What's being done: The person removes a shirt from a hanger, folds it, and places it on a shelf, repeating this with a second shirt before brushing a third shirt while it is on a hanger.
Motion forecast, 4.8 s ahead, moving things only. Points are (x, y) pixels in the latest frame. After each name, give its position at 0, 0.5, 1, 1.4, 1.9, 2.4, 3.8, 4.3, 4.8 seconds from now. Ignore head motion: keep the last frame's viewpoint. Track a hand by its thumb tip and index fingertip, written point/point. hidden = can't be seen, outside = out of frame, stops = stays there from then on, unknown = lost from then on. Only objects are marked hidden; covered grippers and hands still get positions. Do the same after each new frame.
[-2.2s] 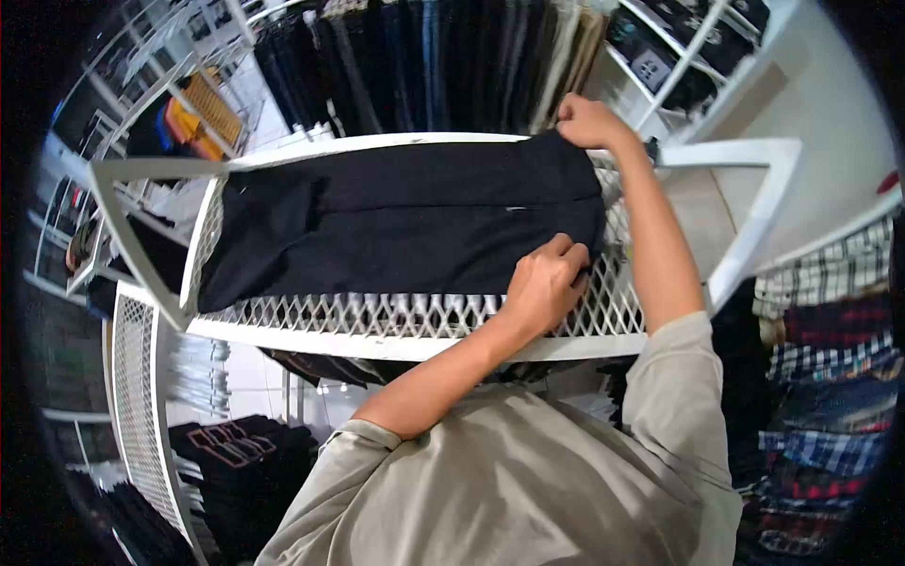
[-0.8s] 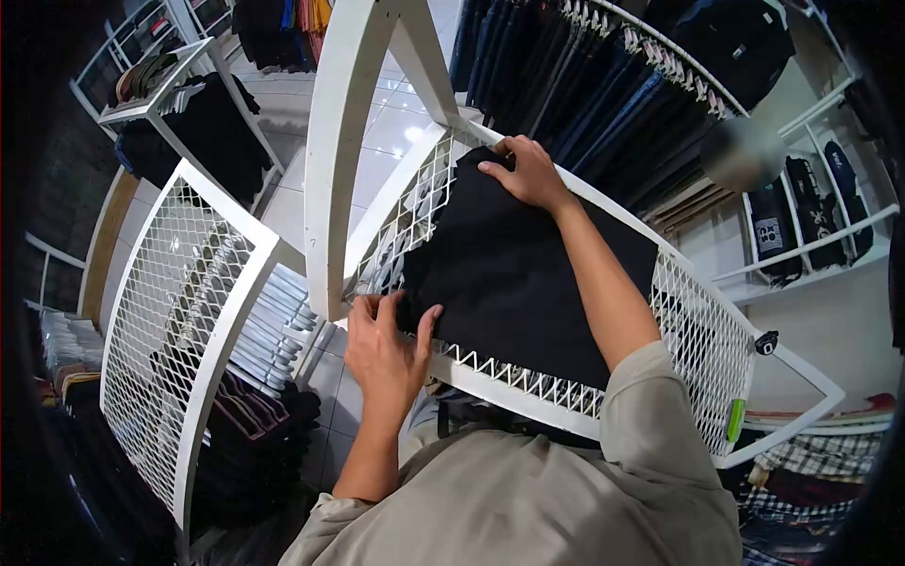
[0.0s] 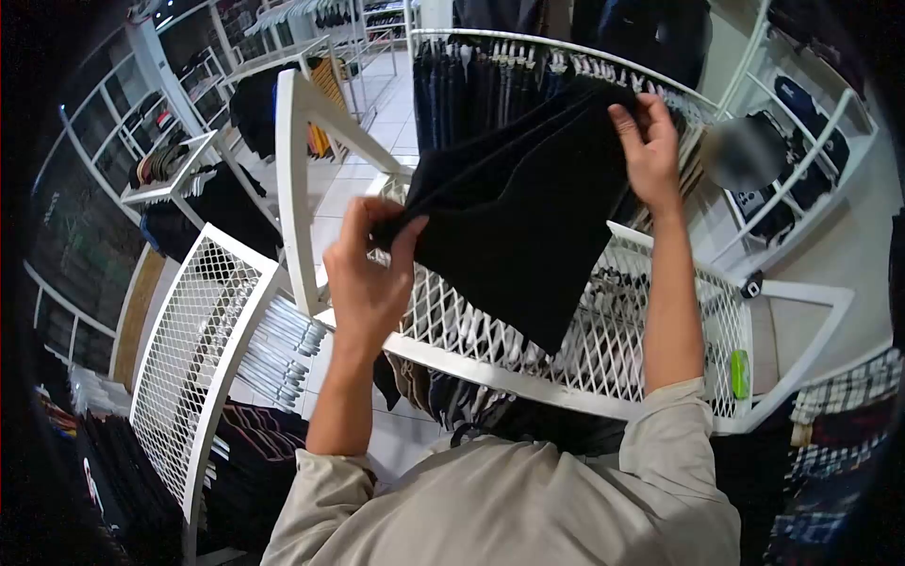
black T-shirt with red and blue lettering: (523, 212) (680, 281) (709, 337) (671, 363) (664, 355) (665, 351) (660, 358) (659, 365) (640, 402)
left hand: (414, 223)/(396, 211) (636, 128)/(626, 101) (598, 334)/(629, 329) (564, 419)/(576, 409) (615, 393)/(615, 379) (613, 371)/(602, 363) (567, 387)/(543, 379) (566, 399)/(543, 391) (551, 445)/(543, 422)
right hand: (609, 106)/(620, 103) (786, 196)/(791, 177) (741, 376)/(751, 361) (689, 433)/(693, 425) (639, 399)/(647, 395) (617, 383)/(622, 380) (684, 416)/(690, 418) (672, 428)/(679, 425) (668, 451)/(662, 435)

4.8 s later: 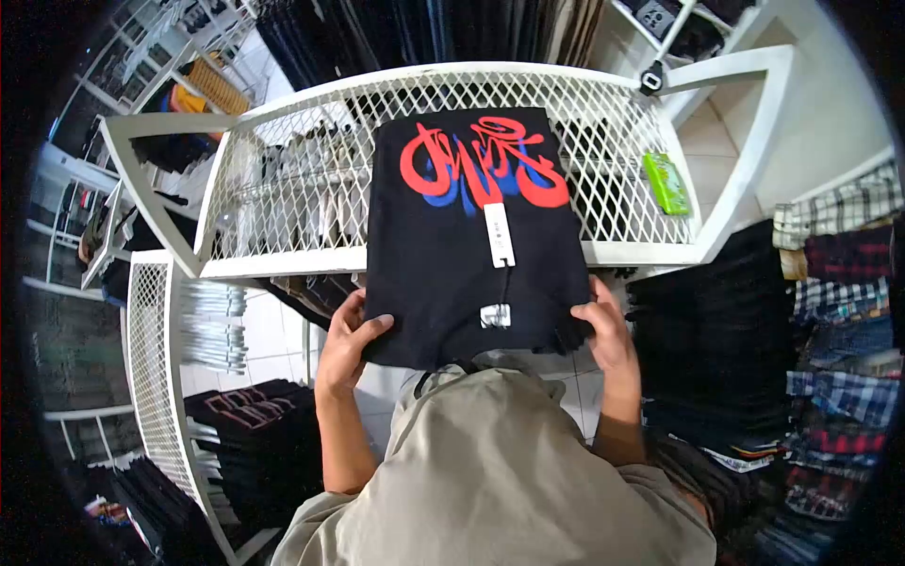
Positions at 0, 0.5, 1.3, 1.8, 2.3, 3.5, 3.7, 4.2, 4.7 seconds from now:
black T-shirt with red and blue lettering: (477, 233) (457, 282) (215, 520) (143, 539) (140, 518) (143, 532) stops
black T-shirt with pink line print: (252, 410) (252, 410) hidden hidden hidden hidden hidden (235, 453) (239, 437)
left hand: (391, 314)/(387, 291) (389, 313)/(394, 287) (202, 555)/(198, 533) unknown
right hand: (575, 297)/(566, 277) (542, 292)/(529, 272) (197, 508)/(195, 484) unknown

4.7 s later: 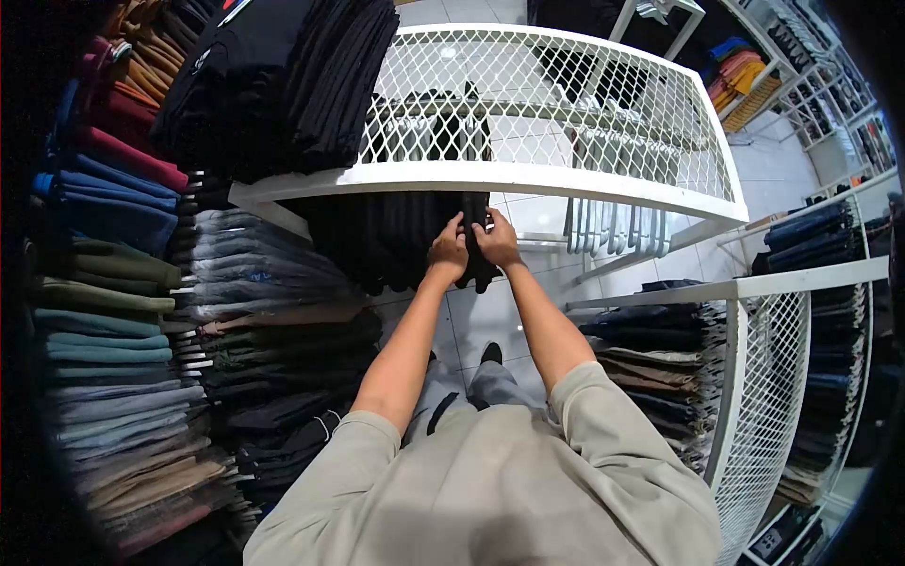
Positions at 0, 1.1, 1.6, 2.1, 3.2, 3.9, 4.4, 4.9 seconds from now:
black T-shirt with pink line print: (481, 241) (529, 321) (588, 477) outside outside (612, 521) (612, 496) (606, 495)
white plastic hanger: hidden (554, 281) (633, 453) outside (666, 559) (656, 495) (655, 467) (648, 467)
green clothes brush: outside outside outside outside outside outside (646, 546) (642, 547)
left hand: (460, 237)/(460, 212) (501, 302)/(505, 270) (618, 453)/(642, 446) outside outside/(671, 551) (662, 501)/(656, 486) (662, 476)/(651, 460) (655, 470)/(643, 458)
right hand: (470, 223)/(483, 209) (561, 352)/(572, 336) (611, 518)/(627, 507) outside outside (622, 560)/outside (638, 527)/(658, 553) (635, 525)/(656, 553)

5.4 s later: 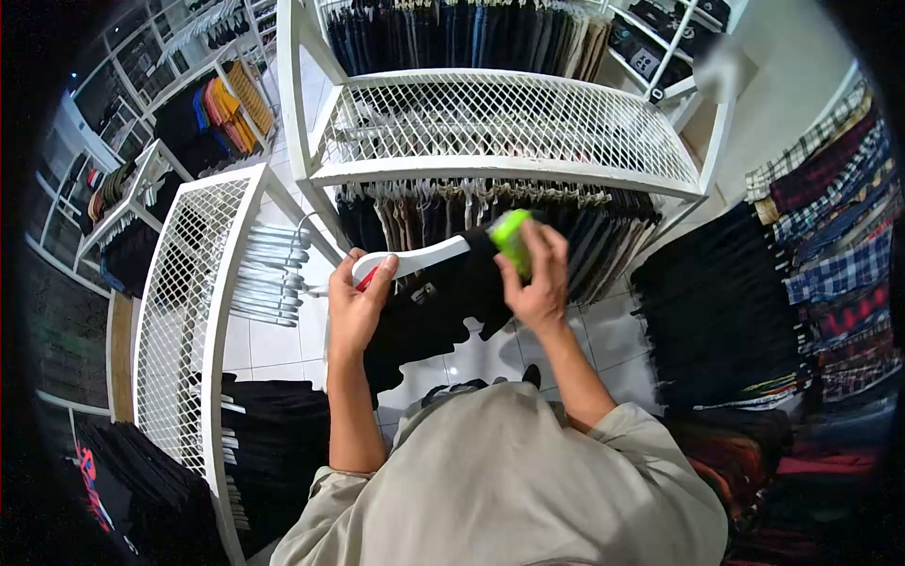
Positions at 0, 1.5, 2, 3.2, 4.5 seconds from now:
black T-shirt with pink line print: (438, 304) (423, 293) (404, 281) (419, 286) (587, 357)
white plastic hanger: (393, 263) (419, 297) (421, 301) (428, 308) (627, 251)
green clothes brush: (512, 241) (504, 226) (521, 220) (546, 235) (650, 337)
left hand: (396, 254)/(387, 272) (403, 312)/(426, 280) (401, 312)/(431, 287) (407, 318)/(437, 297) (644, 269)/(623, 221)
right hand: (502, 258)/(528, 221) (496, 251)/(508, 202) (515, 239)/(523, 200) (539, 249)/(550, 214) (615, 361)/(647, 313)

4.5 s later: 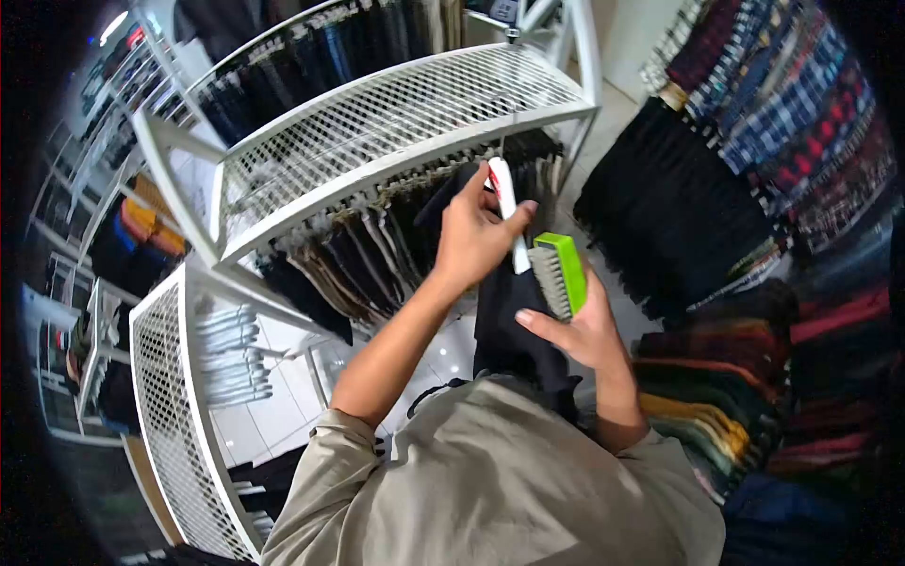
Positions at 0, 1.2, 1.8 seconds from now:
black T-shirt with pink line print: (509, 318) (368, 312) (363, 320)
white plastic hanger: (505, 198) (297, 284) (299, 304)
green clothes brush: (559, 275) (477, 198) (485, 201)
left hand: (527, 208)/(491, 171) (287, 289)/(304, 285) (316, 305)/(309, 297)
right hand: (526, 314)/(545, 251) (459, 206)/(495, 170) (467, 208)/(500, 170)

